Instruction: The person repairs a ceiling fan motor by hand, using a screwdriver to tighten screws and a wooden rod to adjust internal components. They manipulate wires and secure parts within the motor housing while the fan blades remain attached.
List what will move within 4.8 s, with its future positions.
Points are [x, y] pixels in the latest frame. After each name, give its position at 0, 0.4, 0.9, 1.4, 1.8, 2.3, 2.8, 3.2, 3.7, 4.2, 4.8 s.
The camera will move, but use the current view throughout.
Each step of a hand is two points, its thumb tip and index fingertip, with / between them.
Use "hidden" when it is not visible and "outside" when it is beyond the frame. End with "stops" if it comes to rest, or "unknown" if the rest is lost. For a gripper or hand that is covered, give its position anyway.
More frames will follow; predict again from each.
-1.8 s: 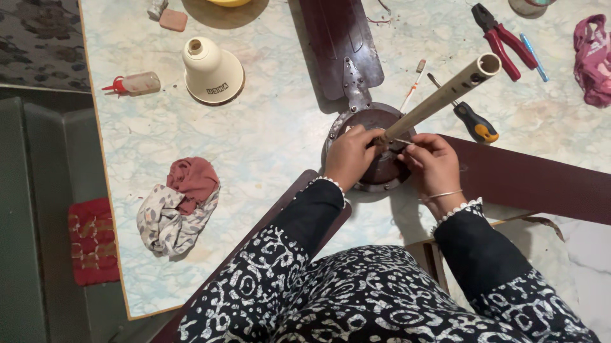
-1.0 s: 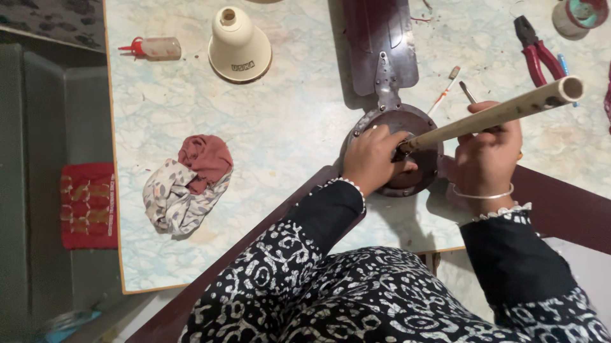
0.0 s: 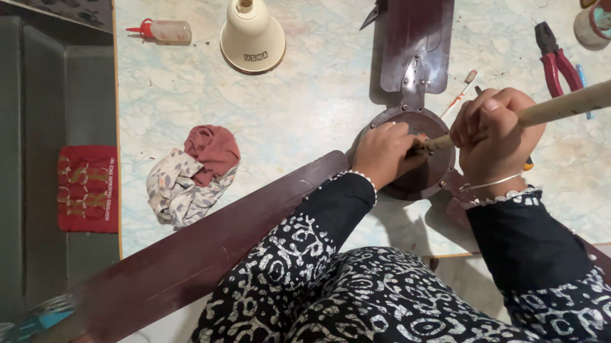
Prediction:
beige fan downrod: [530, 115] [527, 124] [528, 116] [521, 112] [527, 112] [517, 130] [506, 120] stops
small metal pin: hidden hidden hidden hidden hidden hidden [431, 175] [411, 165] [412, 166] [410, 161] [408, 158]
left hand: [420, 150]/[419, 145] [424, 162]/[425, 136] [425, 162]/[426, 139] [425, 162]/[426, 137] [426, 161]/[424, 138] [421, 162]/[429, 141] [411, 153]/[419, 144] [410, 152]/[415, 142] [409, 153]/[422, 141] [406, 151]/[419, 139] [405, 149]/[417, 136]
right hand: [494, 102]/[491, 130] [489, 109]/[489, 142] [485, 112]/[494, 138] [485, 117]/[496, 137] [487, 108]/[494, 139] [478, 148]/[489, 124] [425, 181]/[434, 175] [412, 178]/[415, 172] [412, 173]/[415, 173] [408, 161]/[415, 163] [411, 159]/[414, 164]

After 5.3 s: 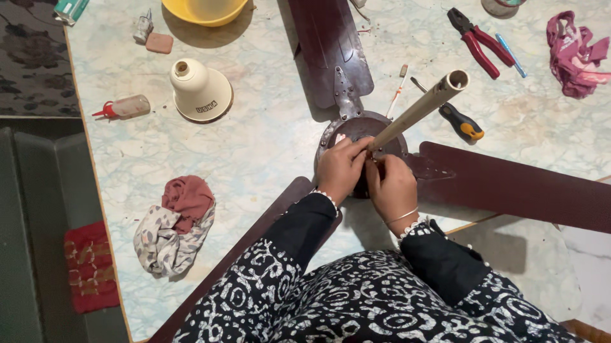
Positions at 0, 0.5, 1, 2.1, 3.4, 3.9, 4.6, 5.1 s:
right hand: [371, 162]/[377, 164] [374, 160]/[365, 170] [377, 157]/[369, 173] [377, 161]/[371, 169] [378, 156]/[367, 167] [375, 158]/[374, 166] [370, 156]/[376, 161] [376, 155]/[366, 168]

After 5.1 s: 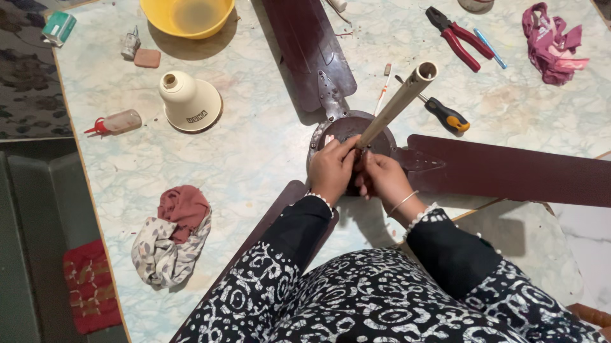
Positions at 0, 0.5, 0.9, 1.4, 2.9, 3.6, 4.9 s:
left hand: [353, 152]/[359, 137] [356, 152]/[360, 137] [356, 152]/[361, 138] [355, 153]/[360, 138] [355, 133]/[355, 123] [355, 140]/[359, 133] [358, 142]/[362, 136]
right hand: [367, 155]/[359, 168] [369, 153]/[361, 164] [361, 160]/[370, 158] [372, 156]/[368, 165] [362, 162]/[363, 165] [362, 161]/[364, 163] [368, 158]/[365, 159]

